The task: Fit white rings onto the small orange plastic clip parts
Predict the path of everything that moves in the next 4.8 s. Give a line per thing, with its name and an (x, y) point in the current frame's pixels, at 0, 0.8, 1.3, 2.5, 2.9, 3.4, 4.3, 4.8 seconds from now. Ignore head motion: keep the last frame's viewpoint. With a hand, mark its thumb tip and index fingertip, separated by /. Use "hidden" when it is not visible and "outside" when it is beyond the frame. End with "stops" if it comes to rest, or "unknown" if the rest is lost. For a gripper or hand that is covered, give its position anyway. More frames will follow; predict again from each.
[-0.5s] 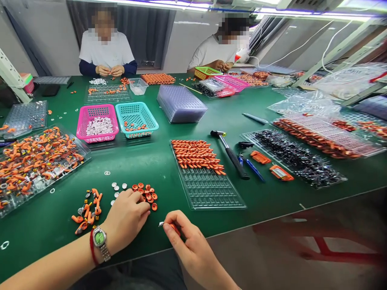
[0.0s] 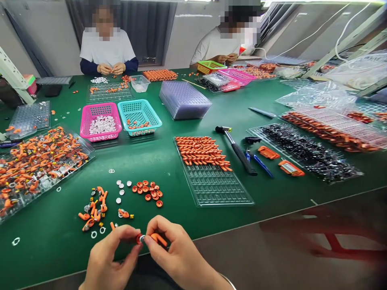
orange plastic clip part: (152, 238) (150, 245) (149, 244) (148, 246) (140, 247) (139, 252) (141, 252) (141, 247)
small white ring: (141, 238) (139, 244) hidden hidden (133, 246) (134, 251) hidden hidden
left hand: (137, 242)/(137, 234) (134, 249)/(138, 246) (128, 260)/(138, 260) (135, 256)/(134, 256) (129, 250)/(124, 242) (132, 255)/(125, 245) (137, 248)/(136, 251) (135, 252)/(137, 259)
right hand: (146, 237)/(152, 245) (143, 244)/(147, 252) (141, 252)/(144, 252) (137, 252)/(144, 252) (144, 250)/(138, 245) (140, 267)/(138, 248) (140, 266)/(143, 247) (138, 259)/(145, 247)

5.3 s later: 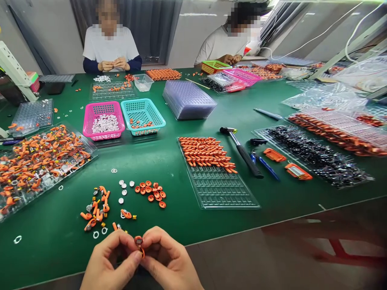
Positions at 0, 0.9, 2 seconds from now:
orange plastic clip part: (140, 246) (147, 260) hidden
left hand: (142, 249)/(136, 258) (138, 255)/(145, 254) (133, 252)/(141, 251)
right hand: (137, 264)/(142, 251) (145, 257)/(139, 256) (148, 255)/(140, 257)

